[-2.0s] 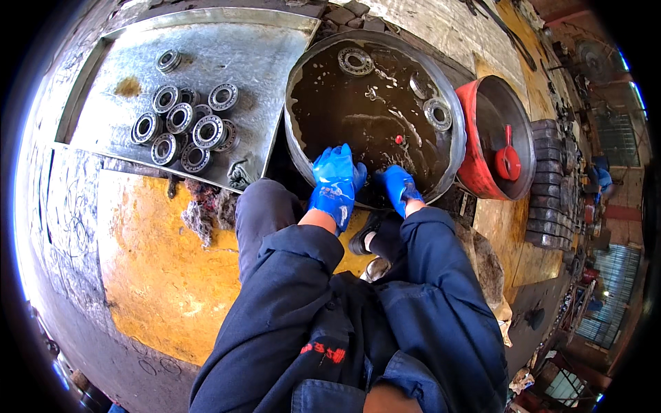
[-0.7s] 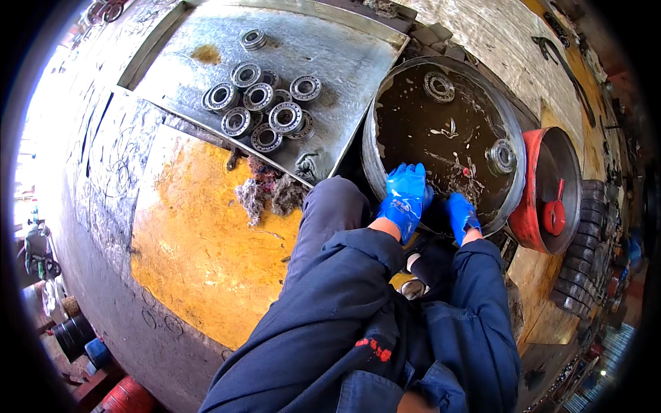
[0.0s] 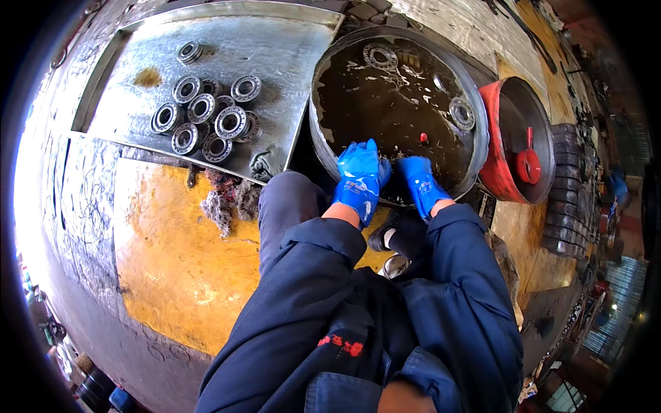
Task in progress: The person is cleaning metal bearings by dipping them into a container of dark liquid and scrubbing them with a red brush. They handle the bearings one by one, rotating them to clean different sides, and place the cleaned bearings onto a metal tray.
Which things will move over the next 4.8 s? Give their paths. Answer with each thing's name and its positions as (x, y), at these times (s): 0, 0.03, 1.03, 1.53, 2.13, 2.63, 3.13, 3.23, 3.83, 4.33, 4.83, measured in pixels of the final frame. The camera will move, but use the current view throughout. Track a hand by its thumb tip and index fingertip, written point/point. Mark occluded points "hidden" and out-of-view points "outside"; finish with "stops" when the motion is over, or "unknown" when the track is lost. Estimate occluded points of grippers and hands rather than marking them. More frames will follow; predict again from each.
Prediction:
large steel roller bearing: hidden hidden hidden hidden hidden hidden hidden (401, 165) (396, 155) (394, 151) hidden

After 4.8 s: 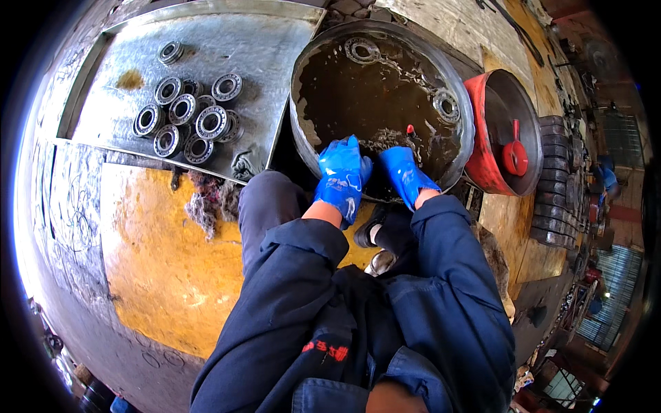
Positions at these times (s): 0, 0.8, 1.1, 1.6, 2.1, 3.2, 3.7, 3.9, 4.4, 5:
right hand: (387, 158)/(387, 155) (377, 158)/(377, 154) (387, 167)/(387, 162) (388, 170)/(389, 167) (387, 171)/(388, 166) (388, 174)/(388, 170) (389, 164)/(389, 162) (387, 165)/(386, 162) (391, 165)/(391, 164) (386, 166)/(384, 161)

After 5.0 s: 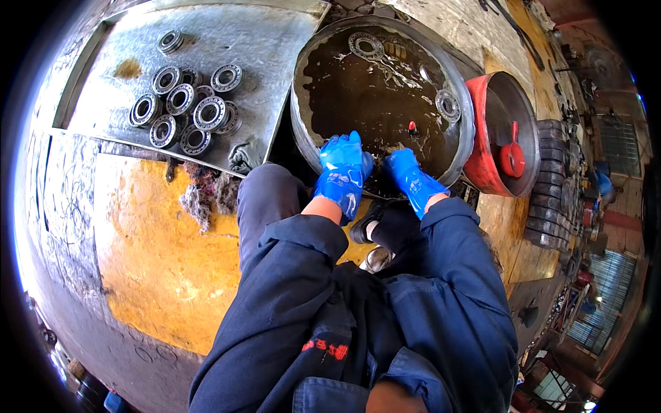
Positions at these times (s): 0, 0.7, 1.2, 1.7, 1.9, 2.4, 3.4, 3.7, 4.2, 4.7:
large steel roller bearing: hidden hidden hidden hidden hidden hidden hidden (394, 143) (414, 128) (416, 120)
left hand: (366, 153)/(352, 137) (366, 154)/(351, 134) (368, 154)/(354, 135) (366, 154)/(352, 136) (365, 154)/(351, 138) (371, 154)/(358, 136) (366, 152)/(351, 135) (366, 154)/(351, 138) (358, 154)/(343, 140) (372, 132)/(367, 119)
right hand: (387, 163)/(386, 158) (390, 167)/(392, 163) (393, 166)/(395, 165) (392, 165)/(393, 165) (388, 168)/(390, 167) (393, 169)/(392, 167) (377, 159)/(377, 156) (404, 143)/(413, 141) (428, 137)/(421, 137) (432, 131)/(434, 122)

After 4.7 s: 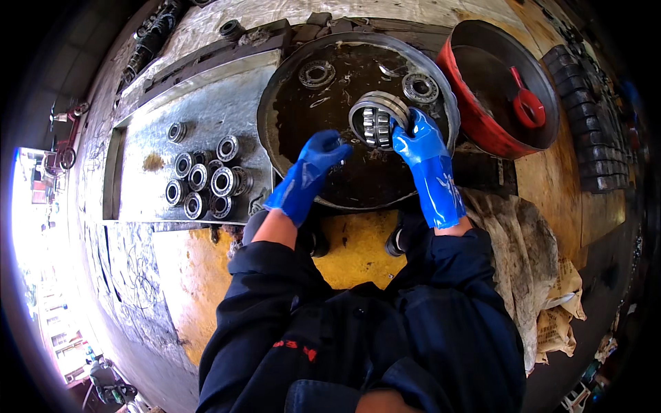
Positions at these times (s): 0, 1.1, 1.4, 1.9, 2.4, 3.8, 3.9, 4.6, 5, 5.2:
large steel roller bearing: (378, 121) (334, 123) (326, 120) (332, 115) (322, 128) (323, 122) (324, 124) (320, 129) (330, 142) (331, 141)
red-handled brush: (386, 127) (386, 127) (390, 128) (390, 134) (375, 102) (371, 116) (360, 121) (387, 128) (405, 109) (399, 111)
left hand: (348, 150)/(343, 139) (340, 134)/(340, 123) (333, 132)/(331, 120) (326, 128)/(316, 115) (322, 138)/(315, 126) (329, 147)/(323, 135) (329, 148)/(324, 137) (314, 133)/(313, 123) (321, 133)/(329, 125) (320, 135)/(327, 124)
right hand: (398, 124)/(399, 113) (424, 122)/(438, 124) (400, 146)/(411, 131) (402, 149)/(406, 145) (380, 101)/(377, 100) (358, 119)/(358, 115) (346, 125)/(346, 120) (372, 133)/(378, 137) (389, 109)/(385, 114) (375, 108)/(372, 112)

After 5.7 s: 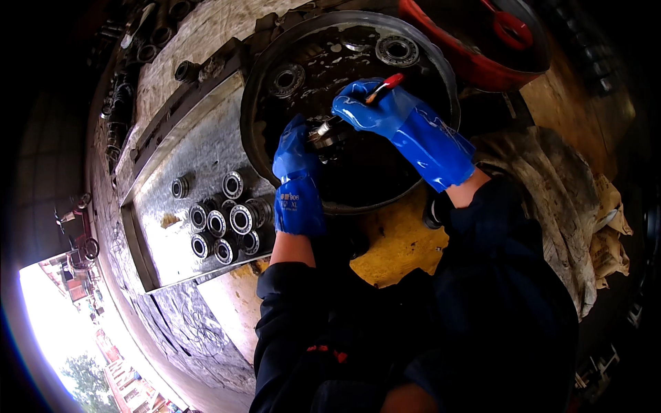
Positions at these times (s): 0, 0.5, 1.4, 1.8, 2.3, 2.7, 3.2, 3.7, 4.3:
large steel roller bearing: (324, 139) (346, 131) (362, 93) (344, 127) (320, 125) (320, 135) (323, 132) (333, 117) (350, 112)
red-handled brush: (366, 101) (385, 96) (393, 62) (348, 90) (385, 107) (337, 111) (376, 76) hidden hidden
left hand: (307, 141)/(308, 127) (332, 133)/(338, 121) (323, 126)/(316, 111) (341, 135)/(338, 122) (321, 133)/(307, 132) (321, 146)/(317, 137) (327, 146)/(321, 135) (341, 134)/(330, 125) (349, 130)/(329, 123)
right hand: (334, 101)/(341, 103) (353, 101)/(343, 109) (373, 72)/(365, 75) (351, 89)/(344, 89) (379, 116)/(386, 119) (331, 114)/(324, 108) (363, 82)/(371, 88) (376, 82)/(373, 77) (358, 104)/(353, 92)

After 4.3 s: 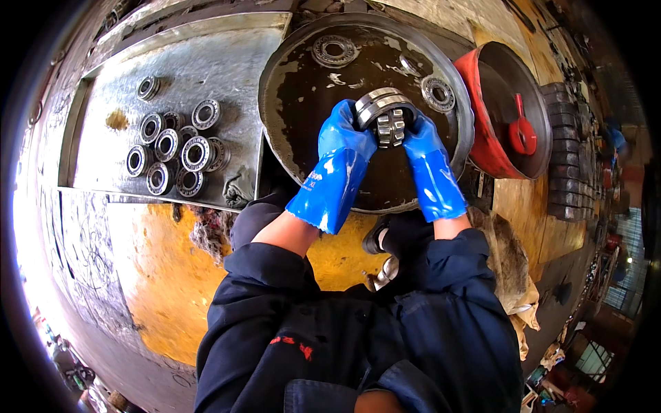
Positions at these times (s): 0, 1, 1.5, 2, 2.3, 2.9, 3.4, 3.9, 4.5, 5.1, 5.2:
large steel roller bearing: (384, 117) (396, 116) (372, 128) (377, 127) (378, 130) (379, 136) (369, 137) (387, 143) (376, 124) (416, 128) (415, 128)
left hand: (377, 131)/(363, 113) (367, 100)/(370, 102) (340, 94)/(376, 104) (346, 90)/(370, 95) (340, 97)/(364, 104) (344, 101)/(370, 105) (342, 107)/(347, 110) (388, 124)/(389, 112) (379, 112)/(379, 103) (394, 119)/(392, 114) (394, 119)/(392, 113)
right hand: (393, 115)/(394, 102) (416, 117)/(408, 124) (405, 116)/(394, 128) (411, 115)/(400, 122) (411, 112)/(400, 119) (414, 115)/(403, 120) (370, 126)/(377, 113) (395, 122)/(390, 116) (388, 120)/(384, 105) (378, 145)/(381, 113) (377, 144)/(382, 111)

